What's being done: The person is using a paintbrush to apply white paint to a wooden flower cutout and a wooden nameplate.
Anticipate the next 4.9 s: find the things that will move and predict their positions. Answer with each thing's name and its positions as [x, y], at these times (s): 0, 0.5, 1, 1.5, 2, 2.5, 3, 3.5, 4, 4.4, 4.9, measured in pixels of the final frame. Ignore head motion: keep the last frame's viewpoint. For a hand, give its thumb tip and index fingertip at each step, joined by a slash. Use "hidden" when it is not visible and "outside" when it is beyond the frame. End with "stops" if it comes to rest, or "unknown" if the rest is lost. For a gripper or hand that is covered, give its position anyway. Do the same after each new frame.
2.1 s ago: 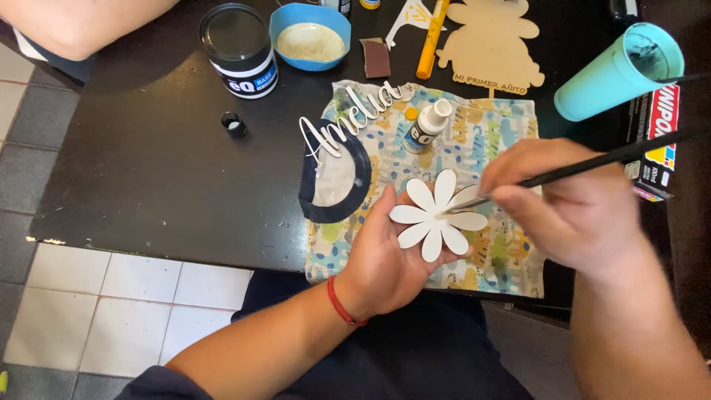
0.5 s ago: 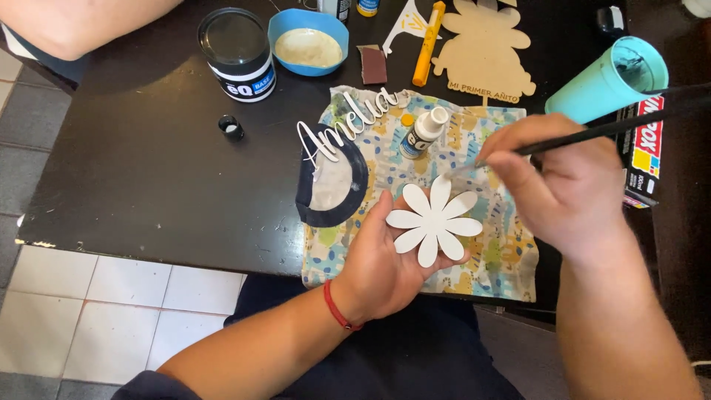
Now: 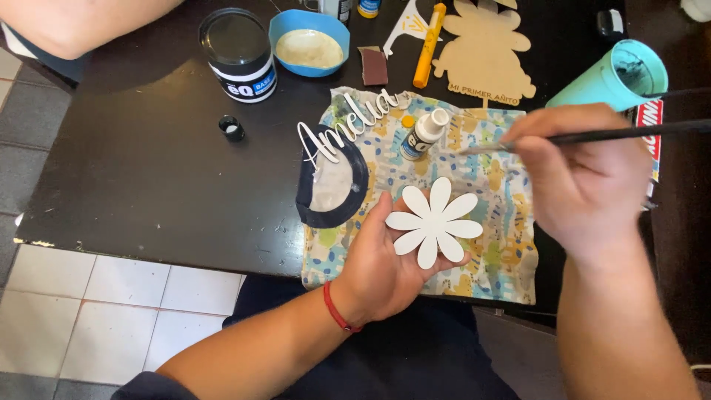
white wooden flower cutout: [433, 223] [433, 221] [432, 221] [425, 213] stops
black-handled paintbrush: [589, 136] [581, 165] [575, 163] [577, 270] [569, 238] [548, 227] [548, 204] [548, 203] [542, 202] [528, 218] [534, 204]
left hand: [387, 193]/[447, 187] [387, 191]/[443, 192] [385, 191]/[442, 189] [377, 189]/[427, 196] [374, 188]/[432, 181] stops
right hand: [522, 135]/[522, 135] [497, 176]/[495, 171] [497, 176]/[493, 168] [503, 249]/[519, 240] [509, 239]/[516, 230] [473, 232]/[475, 230] [490, 205]/[504, 196] [491, 200]/[500, 193] [477, 206]/[483, 199] [447, 223]/[449, 218] [453, 208]/[463, 202]

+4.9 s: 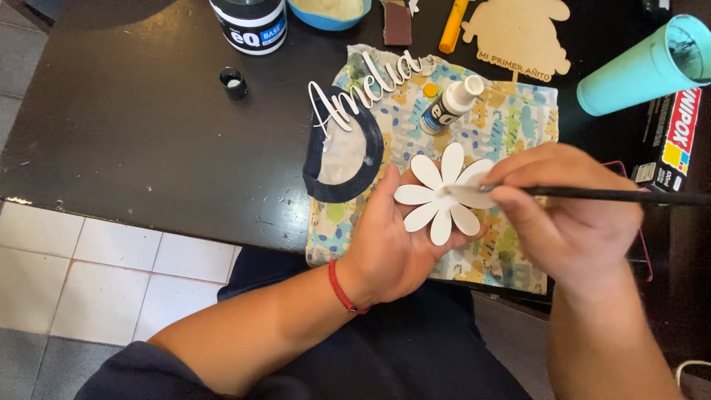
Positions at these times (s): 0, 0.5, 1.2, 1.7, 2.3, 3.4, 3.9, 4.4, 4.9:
white wooden flower cutout: [447, 194] [449, 198] [451, 196] [452, 191] [454, 189] [467, 199] [467, 203] stops
black-handled paintbrush: [583, 193] [639, 46] outside outside outside [600, 105] [605, 91] [606, 84] [600, 84]
left hand: [393, 165]/[454, 163] [394, 163]/[459, 162] [401, 170]/[457, 166] [412, 159]/[448, 133] [414, 158]/[445, 127] [414, 161]/[482, 164] [416, 162]/[478, 169] [417, 164]/[483, 172] [419, 164]/[484, 178]
right hand: [486, 191]/[497, 185] [659, 42]/[645, 26] [572, 18]/outside [523, 39]/[513, 22] [530, 11]/[541, 2] [519, 151]/[535, 127] [542, 122]/[552, 101] [541, 107]/[556, 81] [535, 104]/[557, 76]

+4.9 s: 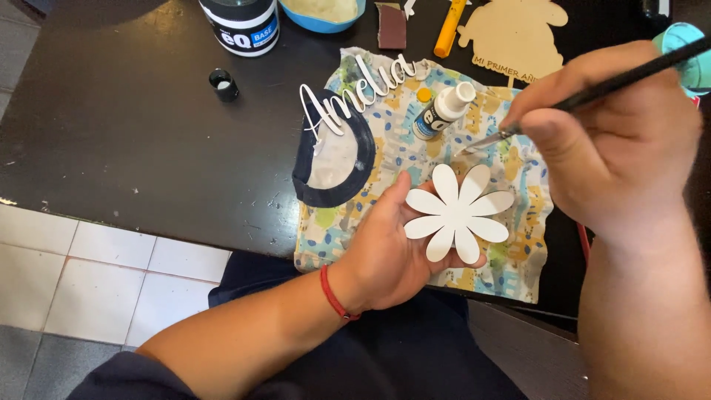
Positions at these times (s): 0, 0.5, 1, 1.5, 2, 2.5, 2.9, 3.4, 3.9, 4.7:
black-handled paintbrush: [589, 96] [581, 95] [575, 83] [569, 102] [571, 121] [562, 115] [576, 149] [579, 130] [582, 116] [580, 130]
right hand: [523, 114]/[546, 86] [518, 120]/[536, 90] [506, 115]/[527, 86] [496, 132]/[509, 104] [477, 156]/[477, 144] [456, 174]/[461, 159] [510, 170]/[493, 170] [532, 145]/[562, 111] [523, 126]/[531, 115] [509, 172]/[513, 156]

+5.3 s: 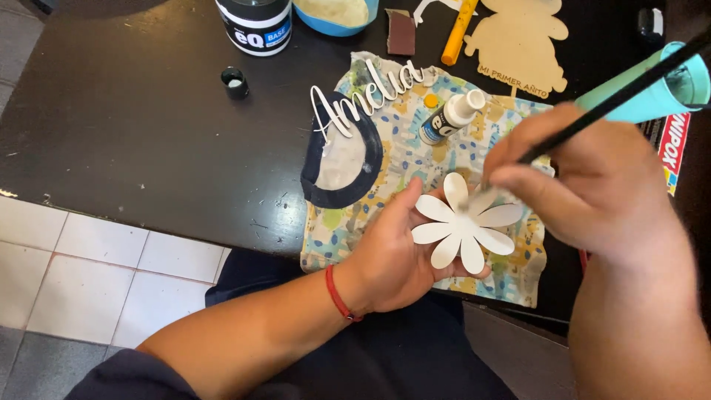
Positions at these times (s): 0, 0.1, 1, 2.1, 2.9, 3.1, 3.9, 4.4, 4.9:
white wooden flower cutout: [464, 223] [464, 223] [464, 225] [469, 222] [483, 213] [479, 214] [462, 200] [468, 186] [470, 185]
black-handled paintbrush: [587, 120] [592, 109] [579, 117] [697, 249] [698, 207] [700, 158] [673, 8] [649, 4] [640, 6]
left hand: [421, 179]/[482, 203] [422, 178]/[486, 196] [423, 177]/[483, 200] [427, 182]/[487, 195] [431, 180]/[495, 198] [429, 178]/[490, 197] [406, 169]/[474, 176] [403, 156]/[460, 139] [404, 153]/[456, 132]
right hand: [494, 170]/[496, 163] [515, 132]/[530, 110] [489, 173]/[493, 170] outside/[675, 260] outside/[706, 204] outside/[710, 142] [584, 36]/[613, 4] [555, 46]/[565, 29] [537, 55]/[550, 41]

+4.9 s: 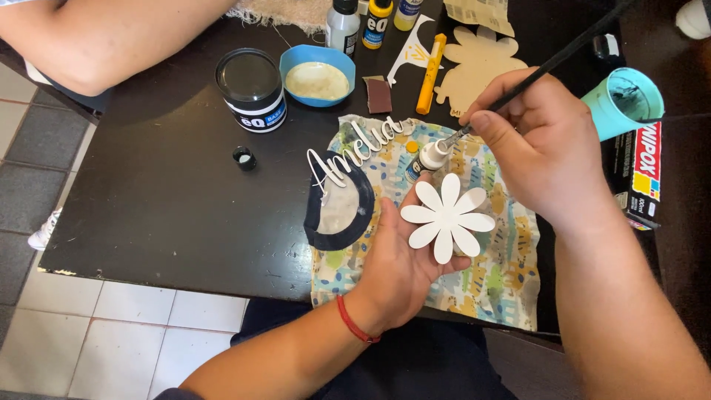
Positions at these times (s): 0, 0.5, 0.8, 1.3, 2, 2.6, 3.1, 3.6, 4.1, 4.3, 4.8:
white wooden flower cutout: [447, 219] [444, 218] [445, 223] [446, 225] [453, 234] [446, 228] [446, 226] [448, 227] [450, 234] stops
black-handled paintbrush: [539, 72] [562, 69] [595, 105] [583, 151] [536, 158] [658, 184] [639, 221] [608, 213] [513, 151] [514, 144] [520, 145]
left hand: [384, 200]/[430, 174] [382, 201]/[434, 177] [385, 205]/[456, 203] [395, 204]/[455, 207] [403, 204]/[466, 214] [398, 205]/[460, 209] [398, 205]/[458, 200] [399, 205]/[463, 212] [403, 204]/[459, 214] [405, 204]/[460, 219] [409, 207]/[461, 220]
right hand: [473, 113]/[480, 103] [516, 84]/[523, 82] [567, 111]/[577, 106] [534, 167]/[554, 156] [488, 191]/[489, 176] [700, 179]/[660, 176] [684, 219]/[665, 206] [622, 218]/[631, 198] [472, 178]/[470, 174] [473, 165]/[470, 159] [476, 171]/[471, 166]

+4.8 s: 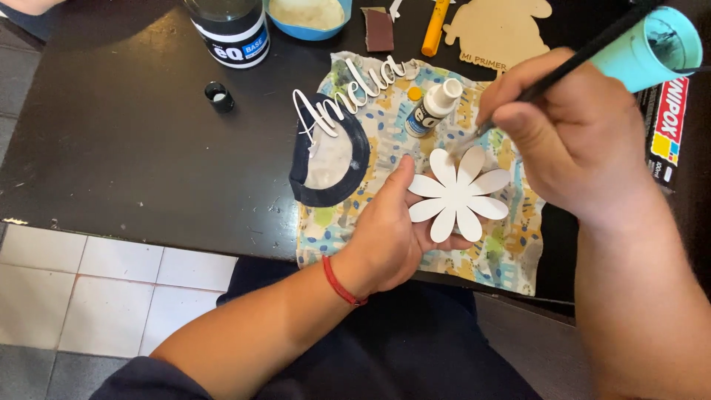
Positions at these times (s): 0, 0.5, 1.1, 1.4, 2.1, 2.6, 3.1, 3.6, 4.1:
black-handled paintbrush: [555, 76] [557, 76] [560, 81] [568, 123] [559, 116] [573, 136] [581, 124] [583, 95] [570, 110]
left hand: [409, 159]/[467, 177] [409, 158]/[466, 176] [413, 159]/[465, 180] [412, 161]/[462, 179] [415, 162]/[468, 193] [411, 162]/[466, 179] [412, 161]/[461, 183] [414, 163]/[466, 185] [413, 162]/[466, 185]
right hand: [497, 108]/[488, 107] [483, 125]/[479, 122] [482, 129]/[483, 120] [517, 159]/[510, 143] [479, 166]/[483, 165] [508, 177]/[510, 156] [531, 156]/[526, 144] [547, 107]/[543, 103] [516, 154]/[511, 142]

